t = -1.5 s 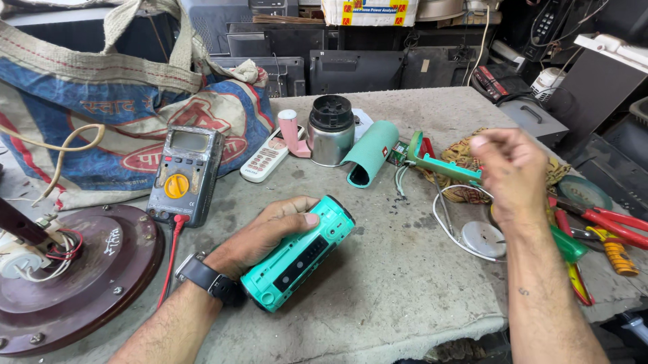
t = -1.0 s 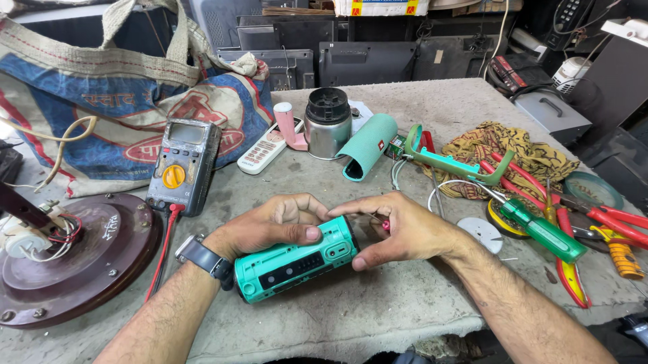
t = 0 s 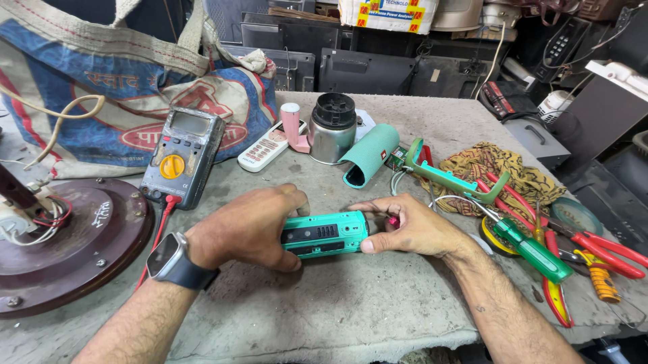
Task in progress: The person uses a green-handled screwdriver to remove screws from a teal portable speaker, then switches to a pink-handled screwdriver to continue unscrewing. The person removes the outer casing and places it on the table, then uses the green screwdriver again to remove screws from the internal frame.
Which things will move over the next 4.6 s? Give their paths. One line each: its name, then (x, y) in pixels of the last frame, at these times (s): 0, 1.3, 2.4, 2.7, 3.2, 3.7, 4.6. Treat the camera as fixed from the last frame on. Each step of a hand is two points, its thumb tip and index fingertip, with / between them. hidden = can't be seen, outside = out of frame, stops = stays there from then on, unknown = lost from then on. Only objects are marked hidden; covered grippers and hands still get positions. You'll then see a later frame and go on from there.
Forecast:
teal portable speaker body: (317, 235) (329, 236) (336, 239) (347, 229) (348, 226) (321, 233) (324, 236)
small pink-handled screwdriver: (392, 220) (392, 222) (402, 224) (414, 220) (455, 198) (464, 204) (420, 229)
left hand: (294, 267)/(299, 217) (304, 269)/(308, 225) (293, 194)/(283, 208) (318, 245)/(313, 204) (325, 259)/(317, 224) (298, 269)/(311, 226) (299, 275)/(309, 233)
right hand: (363, 251)/(348, 213) (377, 257)/(361, 215) (394, 259)/(378, 217) (394, 243)/(378, 205) (435, 180)/(431, 172) (445, 202)/(466, 186) (419, 213)/(430, 206)

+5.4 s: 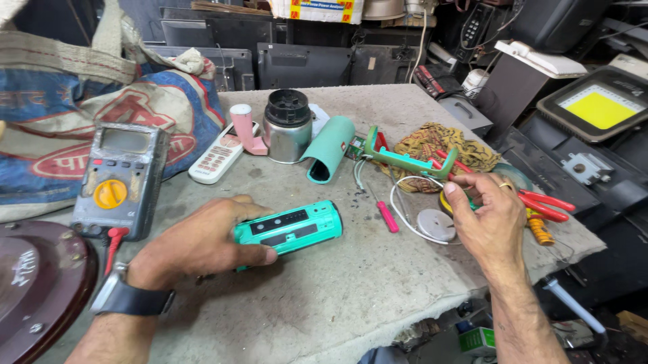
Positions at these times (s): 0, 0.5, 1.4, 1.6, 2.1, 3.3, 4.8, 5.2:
teal portable speaker body: (287, 231) (283, 234) (302, 237) (304, 236) (308, 232) (308, 233) (308, 234) (323, 224)
large green-handled screwdriver: (469, 200) (462, 205) (458, 128) (384, 148) (361, 153) (352, 155) (331, 169) (400, 153)
left hand: (275, 262)/(277, 232) (280, 268)/(288, 225) (311, 258)/(320, 228) (313, 256)/(307, 236) (316, 252)/(298, 236) (317, 259)/(299, 234) (316, 259)/(301, 230) (328, 248)/(319, 221)
right hand: (448, 187)/(456, 181) (475, 234)/(498, 207) (571, 58)/(524, 58) (475, 71)/(439, 63) (437, 76)/(413, 63) (429, 82)/(404, 65) (394, 107)/(395, 60) (412, 98)/(399, 98)

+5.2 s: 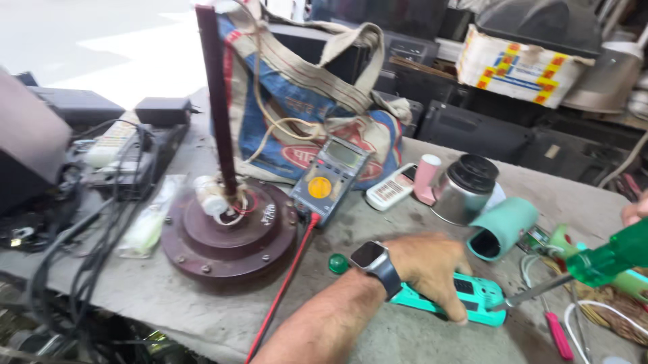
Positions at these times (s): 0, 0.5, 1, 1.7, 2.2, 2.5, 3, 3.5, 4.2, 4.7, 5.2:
teal portable speaker body: (458, 294) (472, 285) (465, 292) (443, 292) (441, 292) (439, 291) (440, 291) (439, 291) (438, 287) (432, 292) (447, 293)
large green-handled screwdriver: (592, 267) (586, 247) (584, 248) (580, 252) (575, 234) (567, 224) (570, 231) (582, 240) (625, 221) (628, 223) outside
left hand: (458, 322)/(452, 290) (469, 314)/(471, 280) (459, 319)/(464, 289) (445, 323)/(441, 281) (444, 323)/(451, 277) (443, 323)/(449, 285) (445, 322)/(445, 283) (444, 323)/(443, 285) (453, 320)/(459, 269) (425, 327)/(436, 282) (423, 311)/(419, 290)
right hand: (632, 213)/(609, 206) (578, 177)/(566, 178) unknown

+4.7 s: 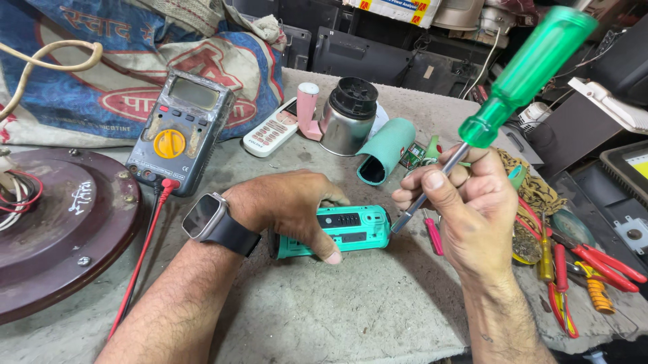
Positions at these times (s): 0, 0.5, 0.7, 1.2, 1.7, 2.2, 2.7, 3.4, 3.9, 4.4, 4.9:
teal portable speaker body: (333, 230) (346, 227) stops
large green-handled screwdriver: (483, 125) (548, 136) (511, 118) (443, 136) (439, 136) (452, 150) (416, 141) (430, 146) (431, 144) stops
left hand: (329, 266)/(336, 218) (326, 251)/(321, 231) (330, 257)/(328, 231) (336, 263)/(326, 229) (336, 261)/(325, 231) (336, 261)/(326, 230) (329, 258)/(317, 234) (328, 258)/(328, 230) (328, 259)/(329, 230) (329, 258)/(326, 235) (330, 259)/(327, 229)
right hand: (435, 172)/(446, 152) (619, 97)/(555, 86) (552, 71)/(639, 20) (463, 91)/(572, 29) (463, 87)/(563, 33) (476, 100)/(583, 33) (507, 71)/(536, 35) (579, 55)/(507, 56) (578, 42)/(474, 57) (391, 167)/(405, 138) (375, 185)/(382, 163)

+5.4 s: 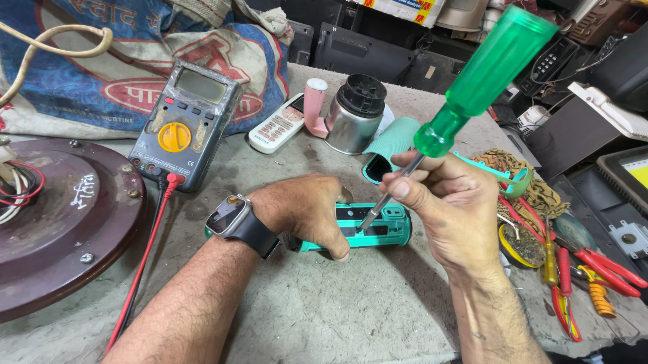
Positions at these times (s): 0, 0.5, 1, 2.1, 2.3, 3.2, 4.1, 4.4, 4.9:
large green-handled screwdriver: (436, 134) (437, 130) (433, 128) (425, 128) (418, 130) (430, 120) (405, 152) (382, 144) (383, 125)
left hand: (334, 258)/(331, 226) (337, 259)/(327, 230) (343, 260)/(326, 229) (325, 262)/(319, 212) (327, 262)/(318, 216) (328, 258)/(321, 211) (327, 262)/(313, 229) (325, 262)/(317, 228) (324, 259)/(307, 230)
right hand: (394, 182)/(397, 160) (398, 187)/(399, 155) (395, 185)/(396, 155) (378, 174)/(383, 154) (370, 176)/(375, 156) (402, 139)/(475, 45) (566, 27)/(488, 31) (550, 21)/(448, 39) (343, 158)/(354, 111)

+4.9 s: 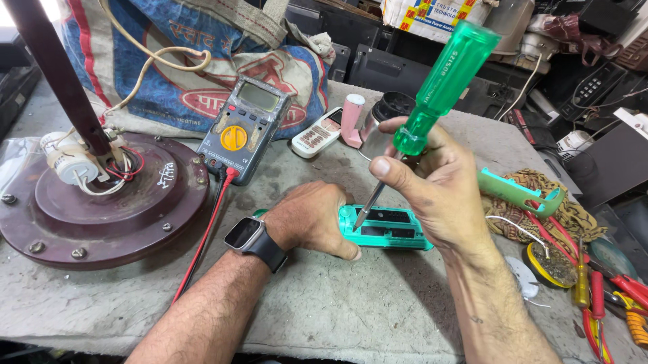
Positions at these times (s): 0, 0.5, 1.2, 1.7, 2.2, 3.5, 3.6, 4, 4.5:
teal portable speaker body: (385, 227) (383, 228) (380, 227) (378, 228) (378, 227) (375, 224) stops
large green-handled screwdriver: (413, 135) (416, 132) (424, 131) (425, 141) (417, 130) (530, 123) (541, 125) (543, 130) (585, 139)
left hand: (350, 258)/(336, 230) (351, 258)/(335, 228) (350, 259)/(337, 228) (349, 259)/(338, 220) (348, 260)/(333, 227) (356, 255)/(346, 207) (364, 251)/(353, 183) (402, 203)/(390, 179) (421, 198)/(409, 193)
right hand: (376, 162)/(388, 123) (392, 168)/(389, 144) (381, 180)/(385, 159) (377, 186)/(380, 160) (380, 183)/(379, 156) (472, 156)/(479, 136) (481, 153)/(490, 135) (488, 150)/(494, 137) (522, 149)/(530, 139)

